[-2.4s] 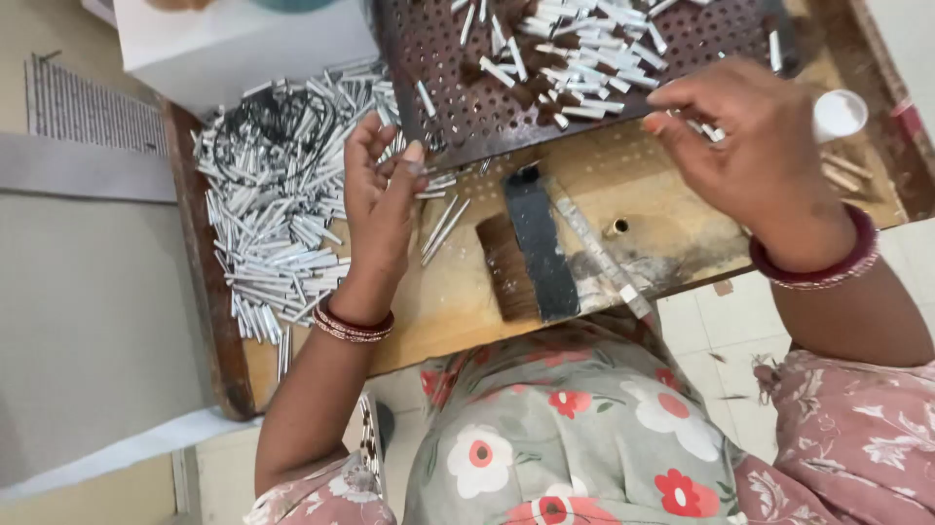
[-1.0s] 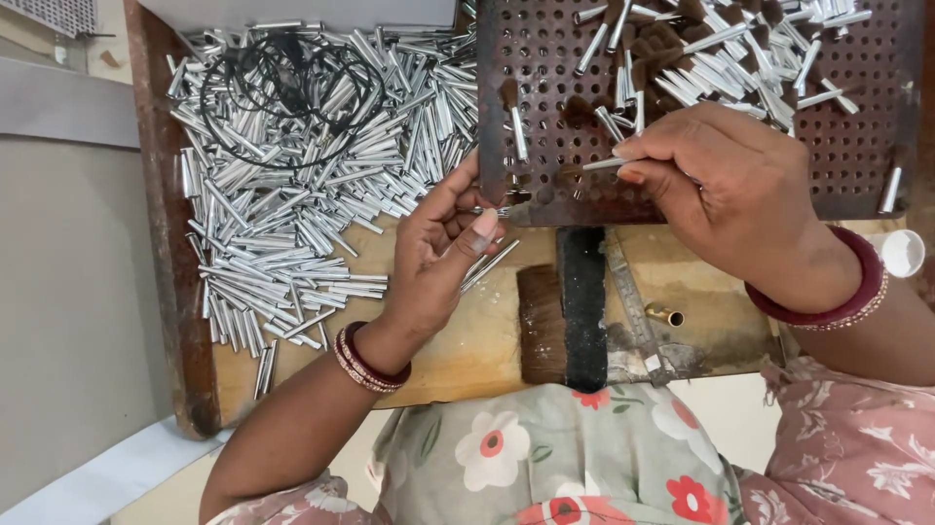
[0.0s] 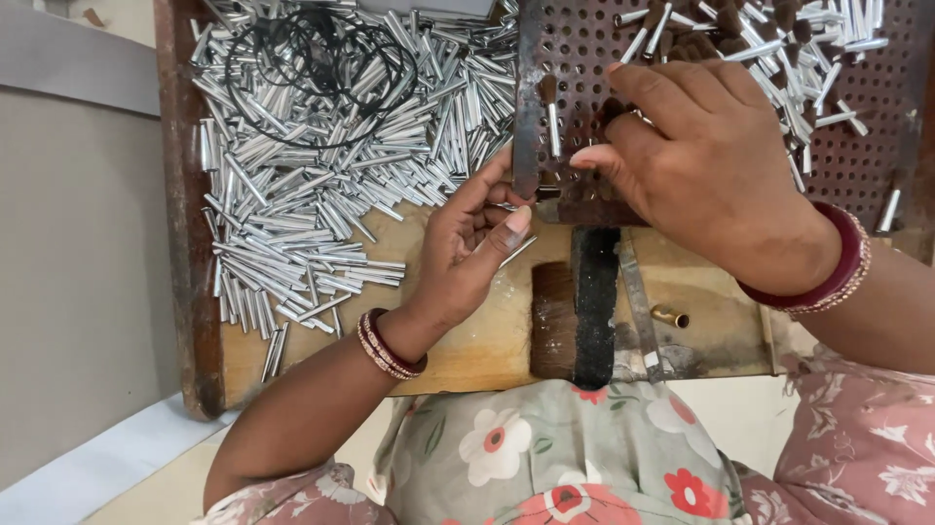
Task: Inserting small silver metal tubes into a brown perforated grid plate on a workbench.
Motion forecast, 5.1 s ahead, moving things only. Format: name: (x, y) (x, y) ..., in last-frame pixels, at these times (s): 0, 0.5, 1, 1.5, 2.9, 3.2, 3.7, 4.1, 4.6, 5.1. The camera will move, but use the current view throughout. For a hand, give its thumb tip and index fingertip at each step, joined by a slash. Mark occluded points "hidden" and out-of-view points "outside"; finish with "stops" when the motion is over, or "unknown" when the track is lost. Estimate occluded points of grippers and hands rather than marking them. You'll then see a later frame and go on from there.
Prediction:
brown perforated grid plate: (716, 80) (730, 87) (730, 96) (728, 91) (726, 89) (720, 89) stops
silver tube with brown bristles: (552, 124) (580, 102) (603, 175) hidden hidden hidden hidden hidden hidden hidden
silver tube with brown bristles: hidden hidden hidden hidden (637, 114) (638, 115) (623, 121) (645, 123) (618, 150) hidden
right hand: (586, 170)/(633, 141) (598, 132)/(617, 130) (627, 170)/(644, 163) (565, 176)/(615, 142) (624, 139)/(659, 138) (652, 132)/(675, 119) (642, 134)/(652, 126) (678, 109)/(695, 107) (635, 137)/(657, 128) (668, 112)/(677, 99)

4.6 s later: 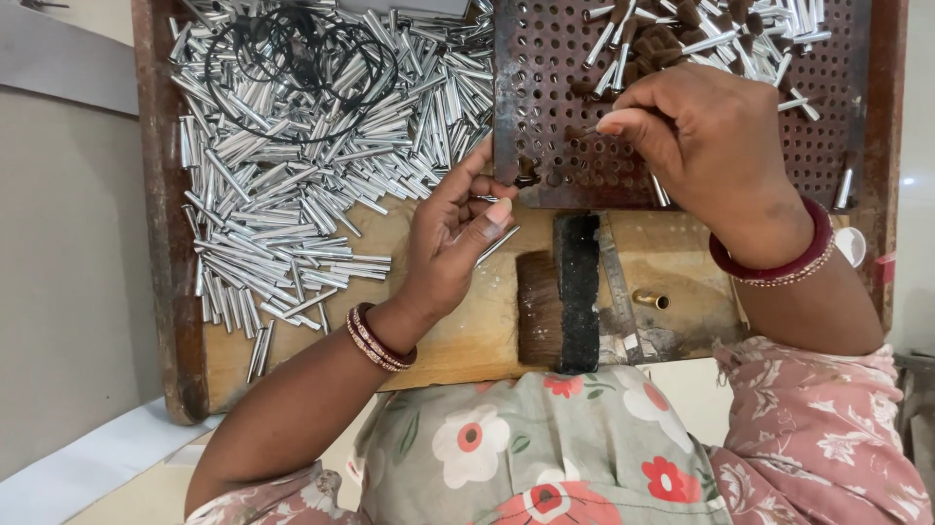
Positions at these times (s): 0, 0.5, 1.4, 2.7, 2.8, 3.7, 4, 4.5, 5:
silver tube with brown bristles: hidden hidden hidden hidden hidden hidden hidden (617, 46) (607, 102)
right hand: (605, 119)/(625, 111) (634, 97)/(642, 84) (594, 121)/(600, 111) (623, 144)/(642, 129) (622, 144)/(638, 141) (552, 140)/(601, 114) (615, 39)/(606, 35) (665, 43)/(633, 37) (637, 95)/(645, 91)

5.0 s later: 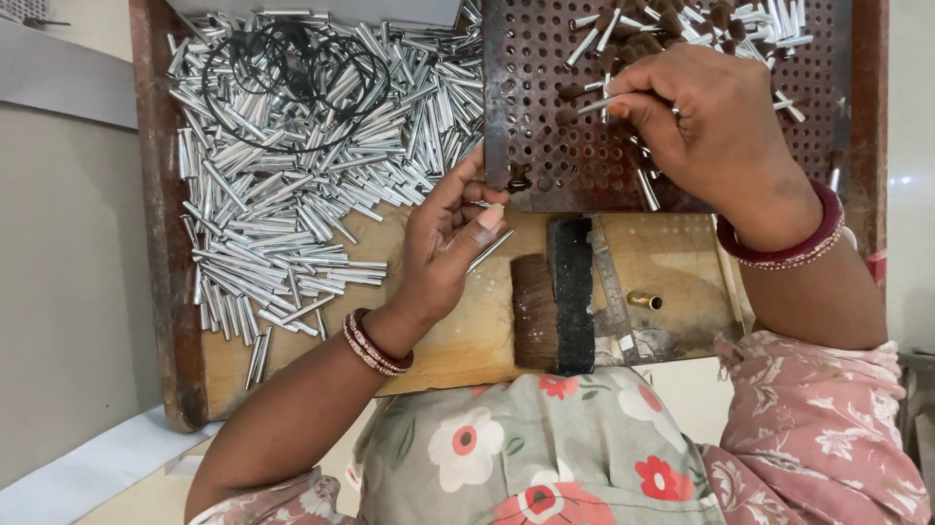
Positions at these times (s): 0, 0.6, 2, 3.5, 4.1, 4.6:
silver tube with brown bristles: hidden hidden hidden hidden (557, 118) (529, 125)
right hand: (620, 99)/(628, 95) (617, 111)/(588, 90) (585, 85)/(604, 72) (579, 74)/(571, 63) (592, 108)/(586, 100) (522, 117)/(566, 86)

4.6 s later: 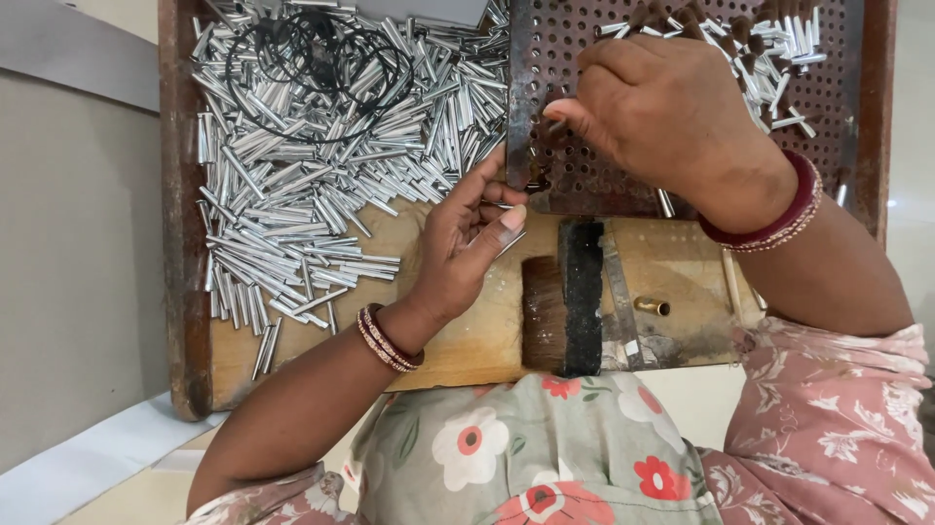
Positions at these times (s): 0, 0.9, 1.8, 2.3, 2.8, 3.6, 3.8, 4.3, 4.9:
silver tube with brown bristles: (610, 49) (606, 51) (563, 122) hidden hidden hidden hidden hidden hidden
right hand: (550, 118)/(595, 90) (586, 64)/(645, 51) (580, 114)/(590, 96) (598, 42)/(628, 22) unknown

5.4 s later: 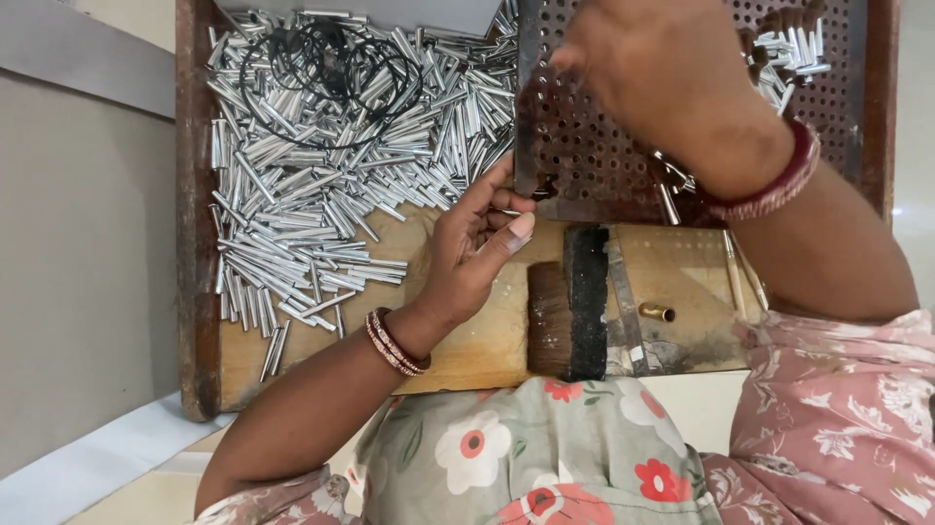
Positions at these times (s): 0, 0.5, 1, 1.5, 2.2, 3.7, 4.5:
brown perforated grid plate: (691, 88) (686, 84) (691, 86) (692, 87) (705, 84) (708, 86) (711, 79)

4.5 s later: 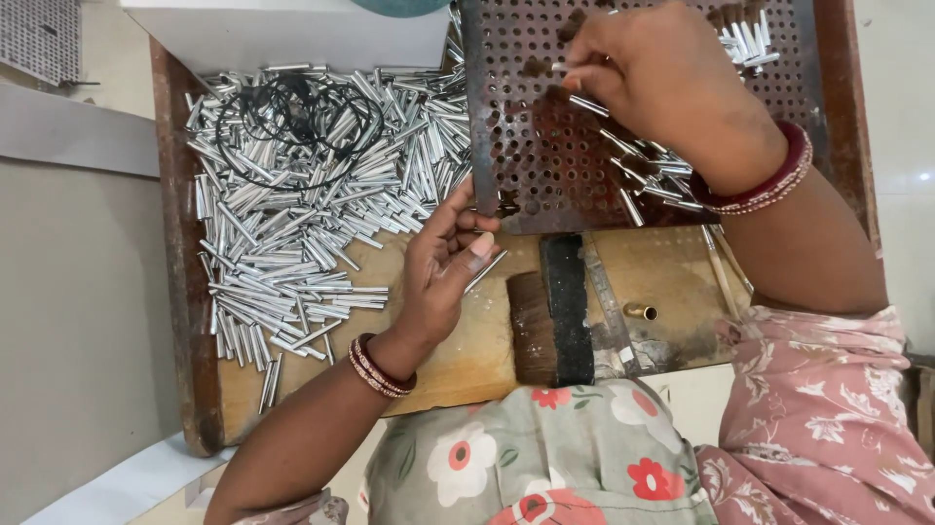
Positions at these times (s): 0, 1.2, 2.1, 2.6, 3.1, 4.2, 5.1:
right hand: (568, 85)/(582, 67) (511, 95)/(546, 73) (537, 5)/(549, 5) unknown

